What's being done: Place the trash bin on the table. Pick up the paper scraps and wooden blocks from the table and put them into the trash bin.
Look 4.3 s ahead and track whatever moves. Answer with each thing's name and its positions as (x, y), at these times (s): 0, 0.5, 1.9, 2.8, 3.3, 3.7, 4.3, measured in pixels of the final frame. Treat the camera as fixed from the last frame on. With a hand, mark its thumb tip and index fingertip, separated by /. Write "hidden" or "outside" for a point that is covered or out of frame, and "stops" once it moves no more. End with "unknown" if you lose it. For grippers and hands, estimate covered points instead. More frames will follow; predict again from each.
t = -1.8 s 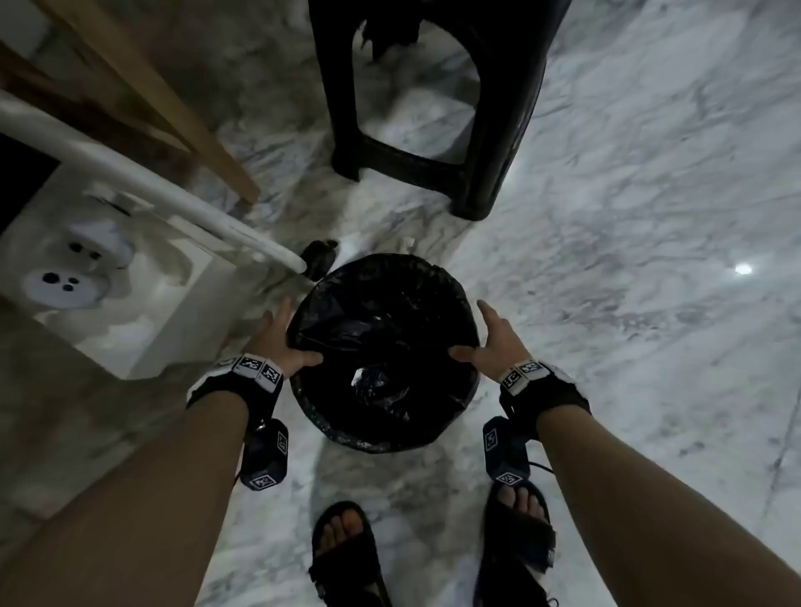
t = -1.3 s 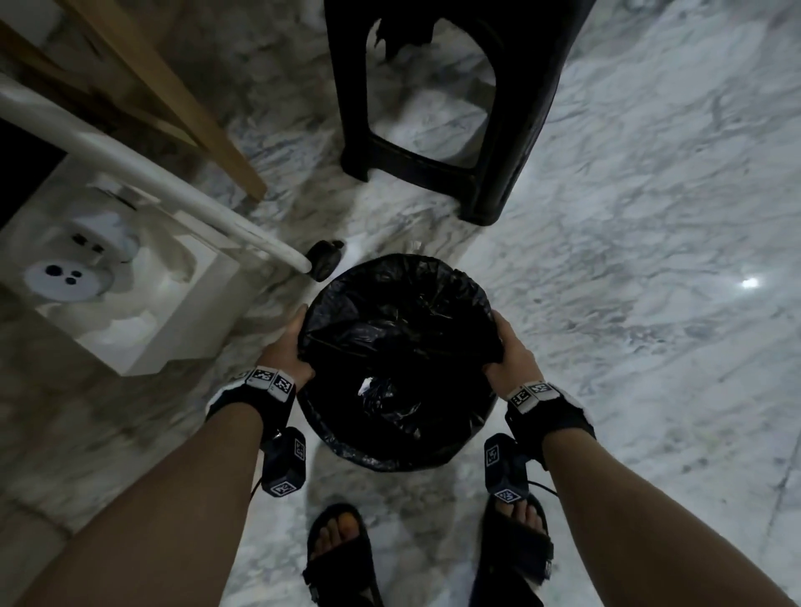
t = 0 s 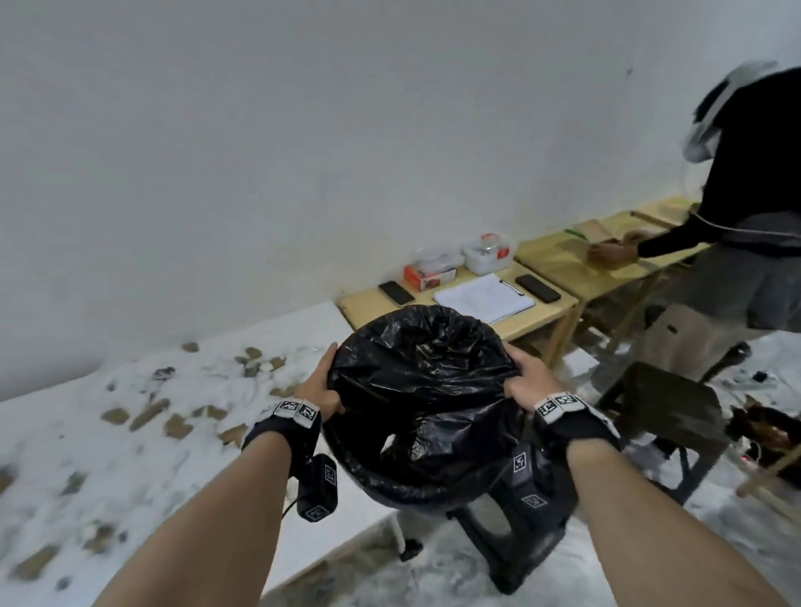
round trash bin with black liner: (425, 407) (230, 369) (173, 368) (199, 349) (214, 341) (217, 341) (210, 348)
handful of white paper and brown scraps: hidden hidden (255, 361) (250, 298) (233, 342) (238, 344) (233, 350)
left hand: (331, 406)/(337, 342) (127, 388)/(123, 334) (99, 396)/(83, 363) (134, 365)/(126, 337) (158, 357)/(147, 332) (154, 365)/(143, 331) (146, 376)/(134, 342)
right hand: (507, 384)/(496, 338) (307, 328)/(305, 293) (256, 378)/(248, 345) (246, 295)/(251, 295) (257, 295)/(267, 277) (288, 366)/(300, 335) (286, 390)/(289, 385)

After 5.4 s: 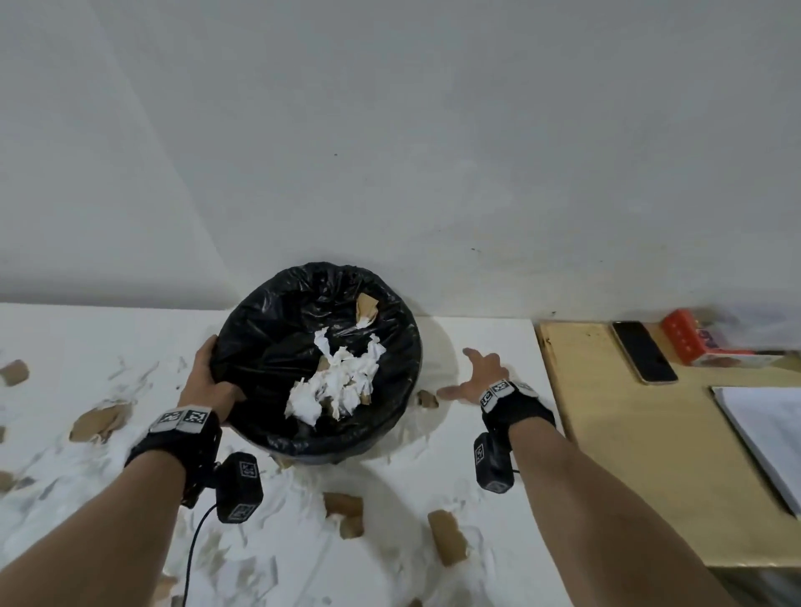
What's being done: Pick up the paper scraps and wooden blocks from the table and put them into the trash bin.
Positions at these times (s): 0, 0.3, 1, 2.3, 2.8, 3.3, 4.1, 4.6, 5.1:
round trash bin with black liner: (317, 362) (314, 364) (309, 385) (368, 358) (363, 367) (366, 415) (361, 422) (358, 435) (326, 465)
bunch of torn white paper scraps: (310, 398) (309, 401) (295, 428) hidden hidden hidden hidden hidden hidden
small wad of white paper scraps: (423, 407) (423, 407) (440, 377) (363, 370) (361, 379) hidden hidden hidden hidden
paper scraps with long brown piece: (447, 537) (447, 537) (447, 537) (447, 537) (447, 537) (447, 537) (447, 537) (453, 564) (488, 527)
left hand: (234, 402)/(219, 337) (226, 404)/(216, 338) (226, 418)/(215, 351) (293, 385)/(284, 320) (281, 397)/(272, 331) (268, 438)/(262, 364) (272, 465)/(261, 387) (264, 477)/(252, 401) (225, 507)/(215, 419)
right hand: (436, 389)/(467, 351) (396, 456)/(403, 390) (461, 383)/(442, 374) (476, 437)/(456, 367) (488, 448)/(484, 442) (443, 397)/(441, 387) unknown

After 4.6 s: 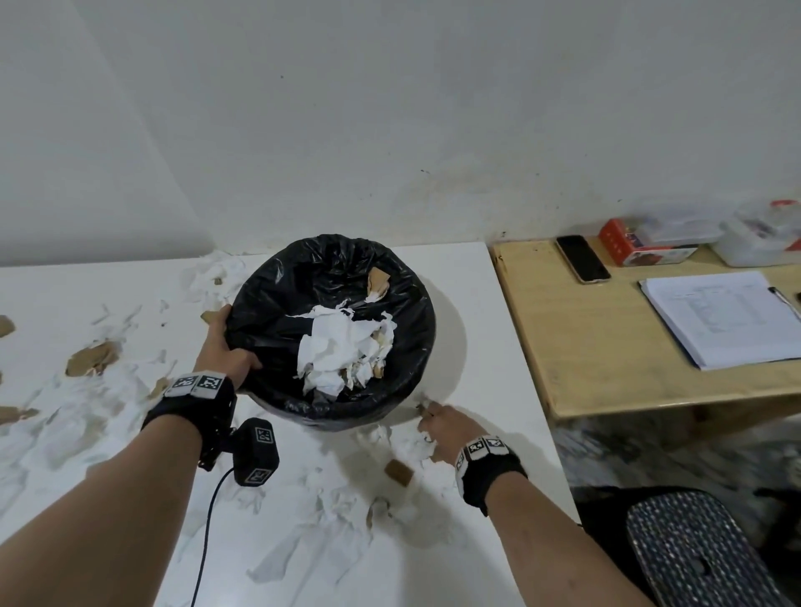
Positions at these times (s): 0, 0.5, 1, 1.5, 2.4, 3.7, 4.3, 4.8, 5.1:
round trash bin with black liner: (330, 330) (304, 351) (319, 367) (319, 338) (323, 362) (376, 382) (364, 386) (402, 408) (434, 424)
paper scraps with long brown piece: (423, 432) (445, 387) (352, 323) (354, 331) (358, 356) hidden hidden hidden hidden
left hand: (250, 365)/(232, 307) (219, 386)/(200, 319) (232, 393)/(224, 325) (235, 373)/(226, 310) (236, 398)/(220, 333) (289, 405)/(280, 339) (275, 410)/(269, 345) (309, 426)/(306, 352) (340, 435)/(343, 362)
right hand: (437, 455)/(423, 426) (450, 407)/(448, 391) (360, 344)/(349, 312) (449, 374)/(448, 330) (451, 431)/(442, 429) (463, 524)/(499, 483) (482, 490)/(466, 489) (505, 423)/(475, 382) (619, 497)/(594, 456)

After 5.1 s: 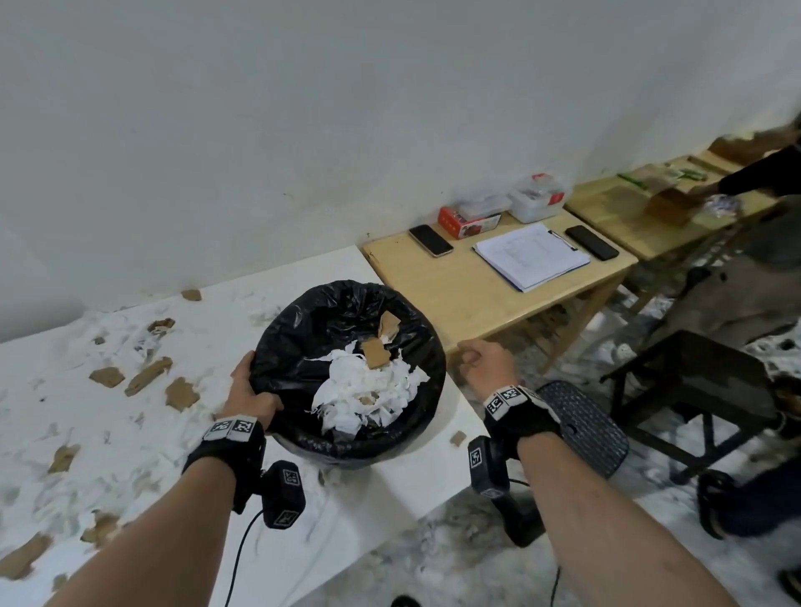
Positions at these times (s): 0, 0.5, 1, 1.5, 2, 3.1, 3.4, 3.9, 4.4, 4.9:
round trash bin with black liner: (348, 373) (356, 376) (343, 368) (279, 367) (187, 400) (153, 443) (143, 455) (181, 441) (182, 433) (158, 448)
crumpled white paper with brown bits: hidden hidden hidden hidden (324, 458) (304, 438) (261, 347) (203, 424) (213, 412) (194, 423)
jagged brown scrap: hidden hidden hidden hidden hidden (323, 508) (323, 508) (323, 508) (323, 508) (268, 464)
left hand: (273, 406)/(258, 351) (287, 408)/(270, 357) (271, 407)/(253, 354) (199, 418)/(171, 361) (105, 481)/(50, 440) (50, 533)/(4, 479) (34, 545)/outside (70, 525)/(38, 458) (84, 509)/(45, 451) (50, 538)/(5, 483)
right hand: (476, 364)/(458, 349) (451, 445)/(452, 429) (448, 438)/(444, 435) (340, 333)/(323, 333) (326, 411)/(327, 369) (322, 428)/(312, 427) (273, 347)/(268, 341) (280, 371)/(257, 357) (334, 507)/(294, 449) (314, 482)/(306, 474)

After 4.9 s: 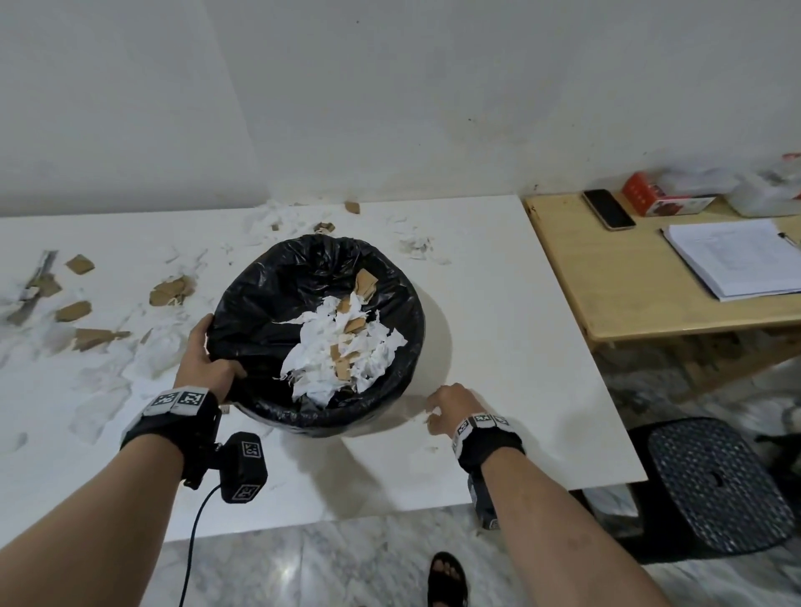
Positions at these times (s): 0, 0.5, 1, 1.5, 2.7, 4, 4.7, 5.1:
round trash bin with black liner: (315, 334) (270, 348) (284, 334) (272, 327) (218, 267) (225, 233) stops
jagged brown scrap: (414, 385) (376, 296) hidden hidden hidden hidden hidden hidden
left hand: (233, 374)/(211, 319) (177, 397)/(153, 334) (192, 379)/(169, 317) (188, 372)/(165, 321) (127, 302)/(113, 248) (151, 249)/(145, 208) (153, 253)/(145, 211) (160, 251)/(147, 214)
right hand: (434, 418)/(426, 407) (372, 294)/(376, 284) (363, 289)/(349, 272) (388, 416)/(374, 376) (294, 225)/(280, 194) (321, 244)/(315, 212) (332, 246)/(329, 246) (319, 192)/(313, 189)

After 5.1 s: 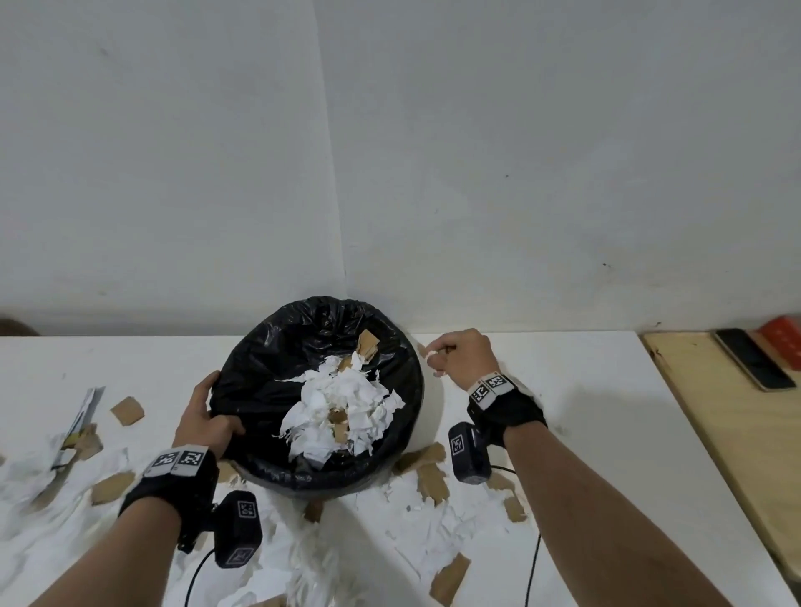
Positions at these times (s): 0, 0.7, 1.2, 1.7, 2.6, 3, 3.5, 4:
round trash bin with black liner: (317, 397) (384, 391) (388, 389) (383, 401) (383, 382) (387, 384) (402, 394) (462, 395)
pinch of white paper shreds: hidden (526, 404) (506, 381) (480, 351) hidden hidden hidden hidden
left hand: (235, 434)/(223, 377) (303, 420)/(295, 366) (313, 419)/(305, 367) (303, 427)/(294, 368) (303, 406)/(303, 353) (307, 410)/(309, 353) (322, 420)/(308, 362) (386, 415)/(380, 358)
right hand: (435, 361)/(427, 357) (529, 419)/(540, 376) (514, 406)/(508, 408) (470, 353)/(471, 340) (485, 396)/(477, 346) (500, 386)/(493, 385) (505, 337)/(497, 329) (636, 387)/(625, 360)

